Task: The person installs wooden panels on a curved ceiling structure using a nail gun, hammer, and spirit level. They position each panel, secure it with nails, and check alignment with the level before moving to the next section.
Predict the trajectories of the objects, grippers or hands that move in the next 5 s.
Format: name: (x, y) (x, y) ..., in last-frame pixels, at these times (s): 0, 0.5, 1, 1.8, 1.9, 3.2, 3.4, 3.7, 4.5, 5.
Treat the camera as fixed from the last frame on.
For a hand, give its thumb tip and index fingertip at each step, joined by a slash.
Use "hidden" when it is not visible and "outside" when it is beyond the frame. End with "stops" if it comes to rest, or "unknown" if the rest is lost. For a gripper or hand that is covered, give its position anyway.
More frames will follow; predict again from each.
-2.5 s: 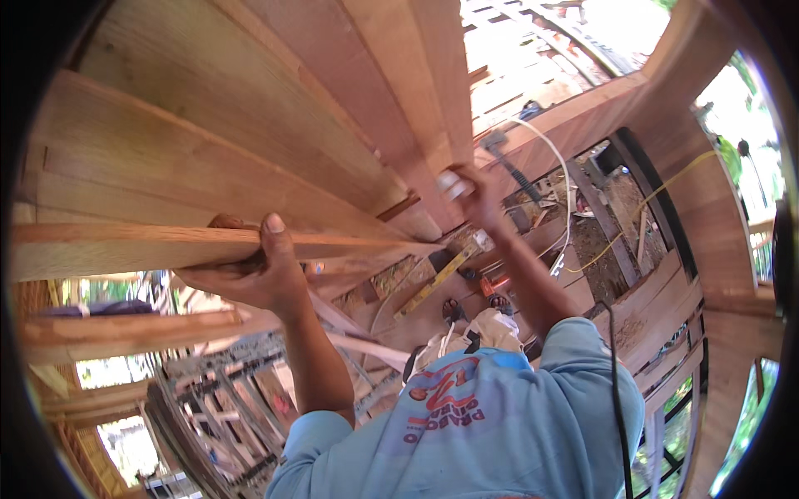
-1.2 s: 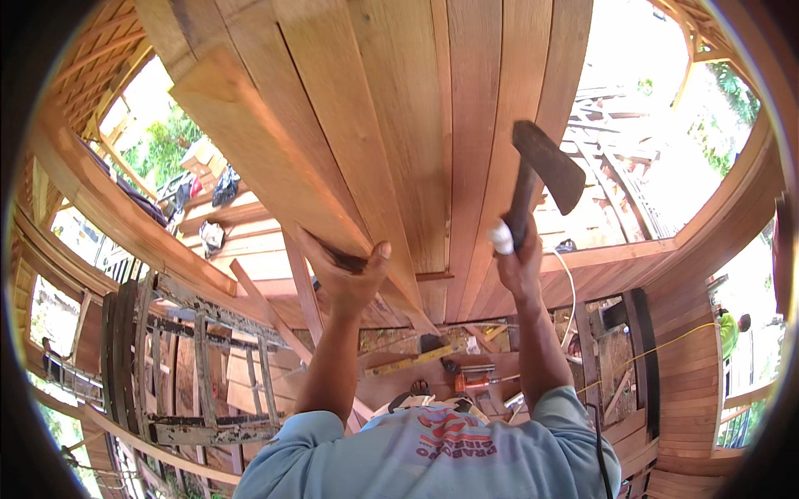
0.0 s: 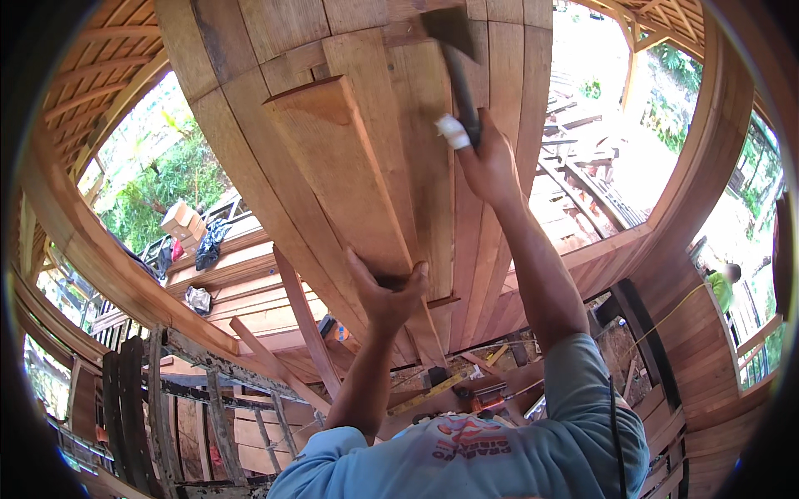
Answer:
long wooden plank: (368, 225) (357, 226) (364, 219) (399, 291) (408, 291) (442, 209) (425, 200) (426, 203) (460, 235) (483, 211)
hatchet with dark handle: (461, 87) (535, 161) (483, 82) (524, 305) (519, 306) hidden hidden hidden hidden hidden
left hand: (421, 265)/(347, 243) (412, 256)/(340, 239) (422, 251)/(347, 238) (404, 265)/(331, 244) (408, 262)/(337, 242) (458, 202)/(399, 175) (440, 213)/(393, 178) (332, 251)/(317, 239) (346, 335)/(338, 337) (346, 332)/(339, 339)
right hand: (444, 125)/(465, 126) (516, 196)/(514, 193) (464, 122)/(479, 128) (521, 310)/(522, 314) (520, 307)/(519, 314) (437, 168)/(438, 143) (409, 162)/(409, 154) (434, 141)/(436, 135) (470, 111)/(488, 108) (497, 119)/(505, 111)

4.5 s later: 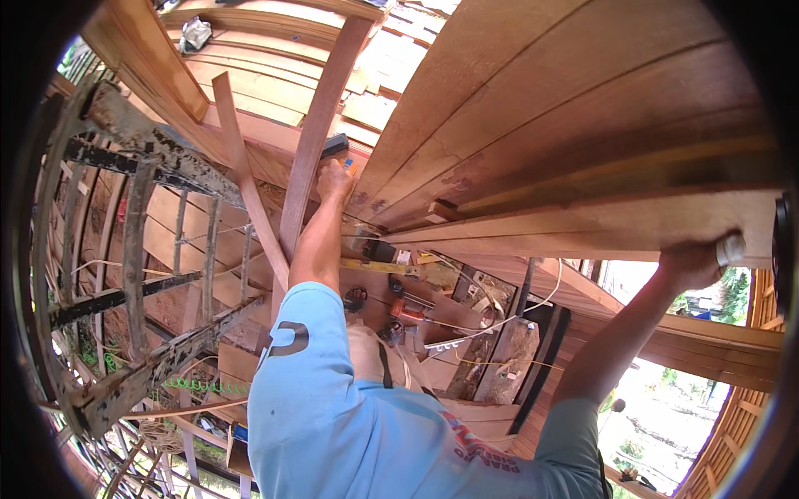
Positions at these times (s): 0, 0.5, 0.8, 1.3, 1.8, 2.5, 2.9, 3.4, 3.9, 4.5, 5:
long wooden plank: (599, 237) (629, 241) (657, 229) (665, 220) (670, 229) (673, 224) (667, 222) (662, 222) (645, 202) (640, 172) (635, 165)
small orange and blue utility knife: (346, 163) (338, 164) (328, 174) (574, 113) hidden hidden hidden hidden hidden hidden hidden
left hand: (346, 168)/(334, 163) (345, 162)/(331, 163) (332, 171)/(329, 170) (607, 138)/(580, 106) unknown
right hand: (739, 237)/(727, 223) (723, 240)/(723, 231) (705, 212)/(709, 207) (706, 191)/(708, 184) (723, 193)/(711, 179) (722, 190)/(714, 171) (718, 181)/(711, 165) (715, 176)/(712, 162) (703, 165)/(699, 158) (704, 153)/(687, 148) (701, 152)/(691, 141)

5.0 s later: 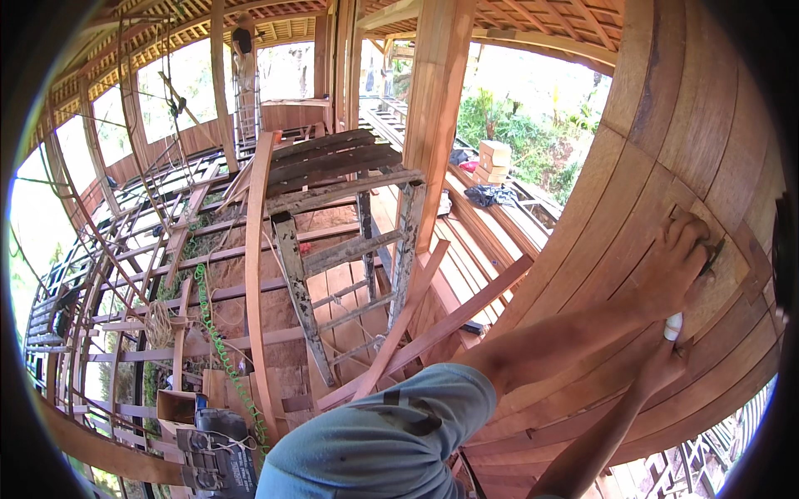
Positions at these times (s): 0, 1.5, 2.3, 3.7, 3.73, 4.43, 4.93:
long wooden plank: (628, 347) (621, 347) (621, 365) (609, 373) (609, 374) (608, 359) (617, 379)
left hand: (705, 281)/(701, 256) (702, 278)/(701, 254) (699, 310)/(689, 256) (701, 300)/(691, 243) (701, 300)/(691, 243) (712, 300)/(700, 239) (709, 302)/(701, 245)
right hand: (676, 321)/(678, 325) (664, 325)/(659, 326) (647, 325)/(653, 317) (626, 347)/(630, 334) (626, 347)/(630, 334) (625, 345)/(635, 335) (633, 387)/(634, 376)

